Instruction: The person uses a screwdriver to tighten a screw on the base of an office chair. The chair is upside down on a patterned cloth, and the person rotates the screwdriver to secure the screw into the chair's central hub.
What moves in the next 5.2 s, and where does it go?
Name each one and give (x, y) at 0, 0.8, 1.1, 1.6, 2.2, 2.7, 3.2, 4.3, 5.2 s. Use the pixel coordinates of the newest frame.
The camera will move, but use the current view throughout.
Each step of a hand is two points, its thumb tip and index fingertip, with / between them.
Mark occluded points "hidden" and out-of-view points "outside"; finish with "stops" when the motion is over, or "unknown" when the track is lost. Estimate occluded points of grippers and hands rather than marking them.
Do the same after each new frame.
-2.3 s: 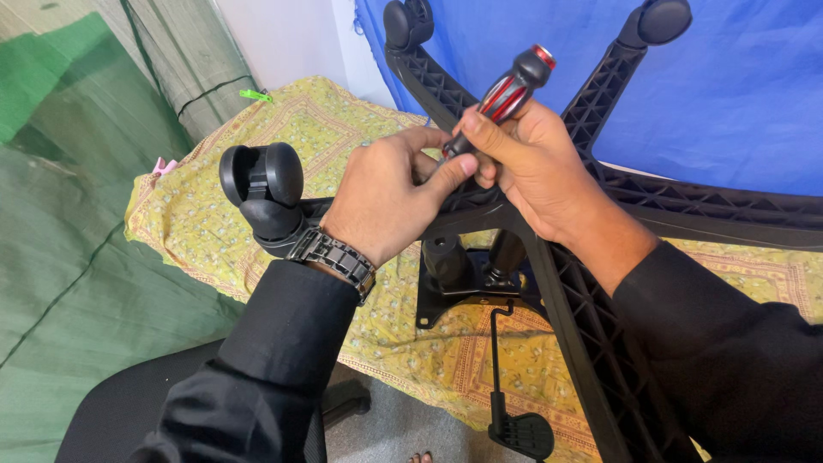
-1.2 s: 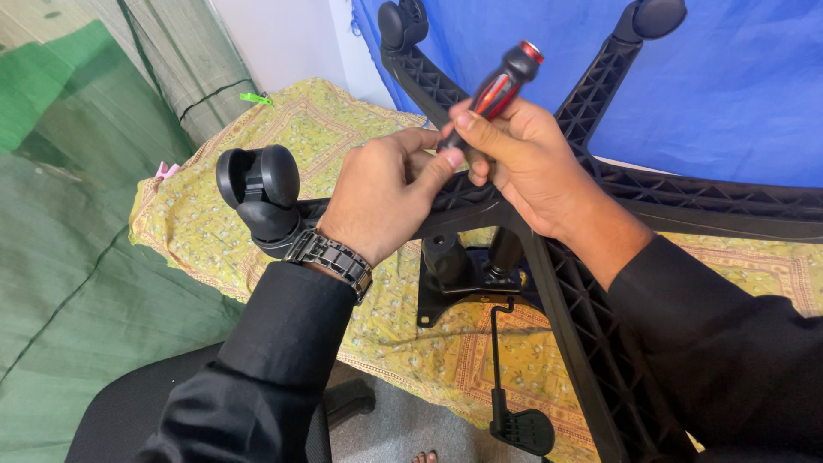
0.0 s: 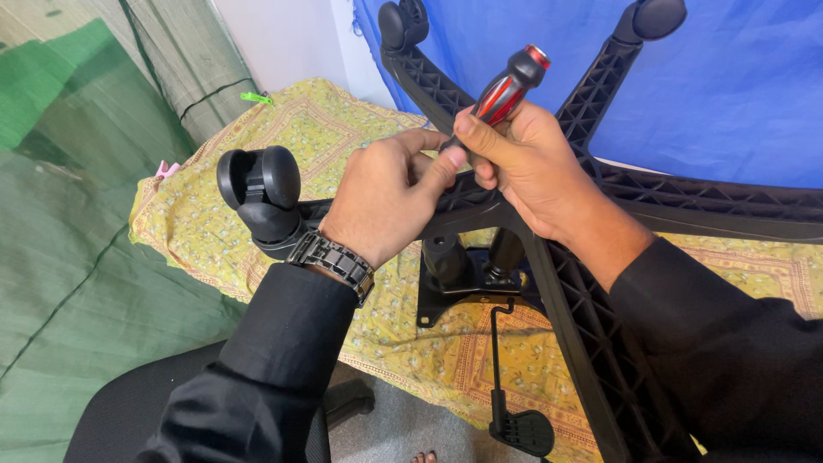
left hand: (459, 157)/(445, 146) (464, 171)/(444, 151) (460, 151)/(446, 133) (459, 168)/(442, 156) (460, 150)/(448, 135) (458, 155)/(444, 145) (460, 165)/(442, 150) (454, 156)/(443, 154) (460, 174)/(434, 159)
right hand: (462, 116)/(459, 119) (462, 114)/(464, 117) (470, 123)/(457, 115) (460, 122)/(452, 122) (471, 124)/(456, 119) (460, 118)/(452, 127) (460, 114)/(452, 127) (457, 121)/(449, 134) (459, 120)/(452, 127)

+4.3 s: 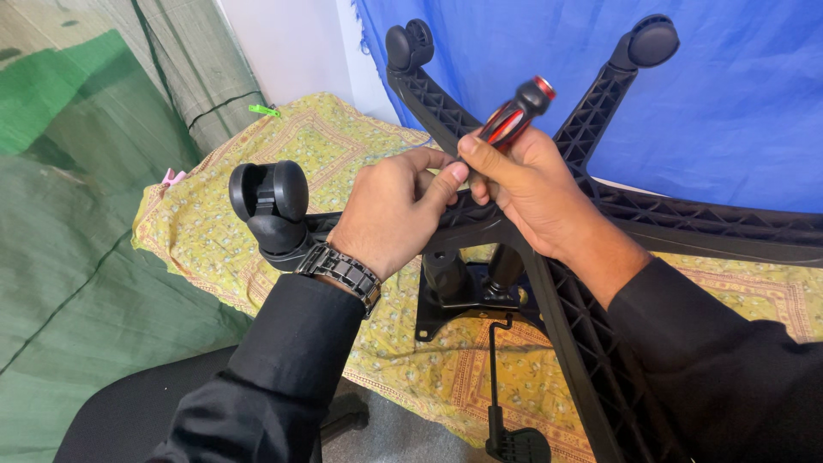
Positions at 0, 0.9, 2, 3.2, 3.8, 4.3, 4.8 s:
left hand: (462, 172)/(451, 169) (468, 190)/(442, 173) (465, 189)/(439, 189) (469, 186)/(442, 186) (467, 185)/(448, 187) (468, 180)/(444, 187) (473, 186)/(448, 181)
right hand: (466, 138)/(458, 150) (468, 137)/(460, 144) (467, 139)/(459, 151) (475, 148)/(463, 144) (463, 145)/(458, 149) (479, 151)/(460, 140) (470, 141)/(460, 148)

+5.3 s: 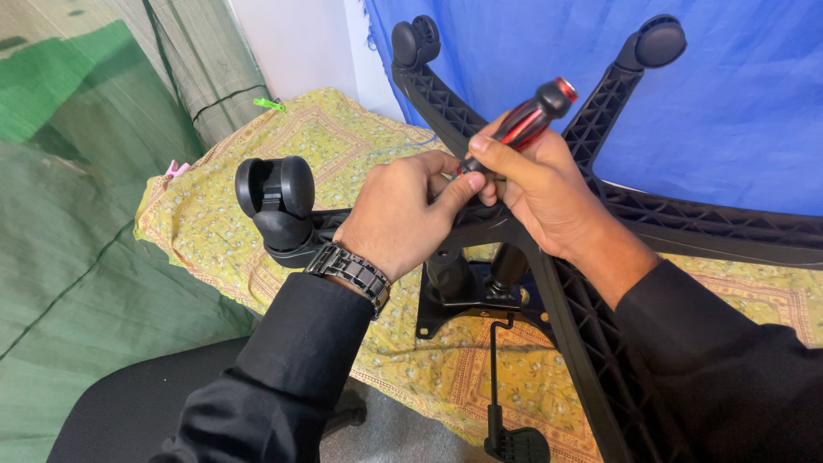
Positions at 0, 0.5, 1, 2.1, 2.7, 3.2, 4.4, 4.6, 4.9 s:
left hand: (476, 182)/(458, 184) (478, 184)/(459, 178) (475, 178)/(457, 183) (480, 181)/(458, 172) (478, 180)/(464, 179) (477, 180)/(461, 174) (475, 169)/(465, 169) (480, 184)/(459, 166) (473, 168)/(462, 162)
right hand: (484, 141)/(480, 148) (485, 136)/(475, 154) (487, 139)/(471, 142) (483, 138)/(471, 151) (483, 134)/(483, 163) (498, 149)/(472, 143) (483, 144)/(474, 148) (484, 138)/(479, 166) (491, 142)/(475, 139)

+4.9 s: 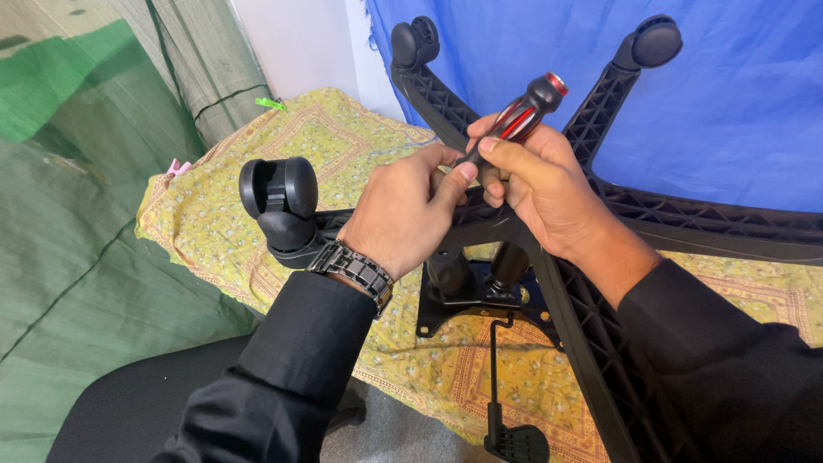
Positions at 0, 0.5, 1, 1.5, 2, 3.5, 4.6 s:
left hand: (474, 168)/(464, 161) (471, 184)/(453, 178) (473, 182)/(453, 169) (472, 181)/(456, 172) (476, 180)/(459, 173) (474, 183)/(453, 176) (477, 171)/(464, 172)
right hand: (493, 142)/(476, 138) (496, 145)/(474, 136) (486, 134)/(477, 145) (479, 137)/(478, 153) (479, 137)/(473, 158) (477, 137)/(474, 153) (492, 142)/(476, 144)

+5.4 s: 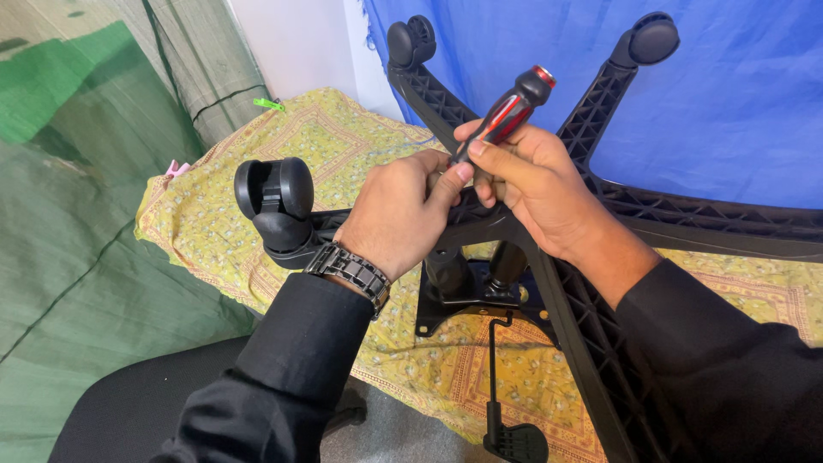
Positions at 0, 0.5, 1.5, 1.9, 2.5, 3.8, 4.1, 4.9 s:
left hand: (470, 167)/(457, 171) (471, 181)/(453, 172) (471, 180)/(455, 175) (473, 186)/(454, 182) (474, 186)/(453, 188) (473, 188)/(447, 185) (471, 188)/(446, 192) (471, 185)/(452, 183)
right hand: (483, 148)/(465, 143) (476, 139)/(466, 147) (475, 136)/(467, 144) (474, 138)/(471, 160) (474, 140)/(469, 153) (470, 144)/(469, 157) (477, 145)/(464, 149) (480, 146)/(465, 151)

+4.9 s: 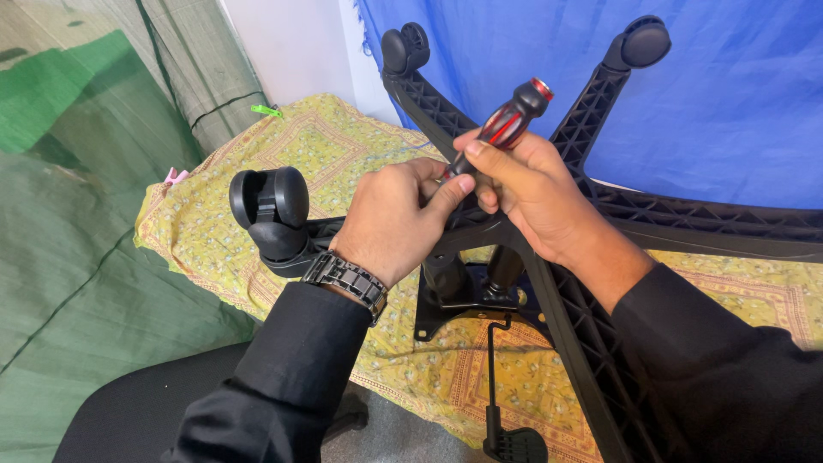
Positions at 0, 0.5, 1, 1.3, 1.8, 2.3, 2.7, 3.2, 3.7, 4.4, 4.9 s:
left hand: (467, 185)/(449, 182) (469, 188)/(445, 173) (466, 186)/(446, 173) (463, 190)/(442, 176) (467, 189)/(447, 174) (462, 187)/(445, 172) (463, 188)/(444, 173) (464, 181)/(446, 169) (464, 183)/(449, 165) stops

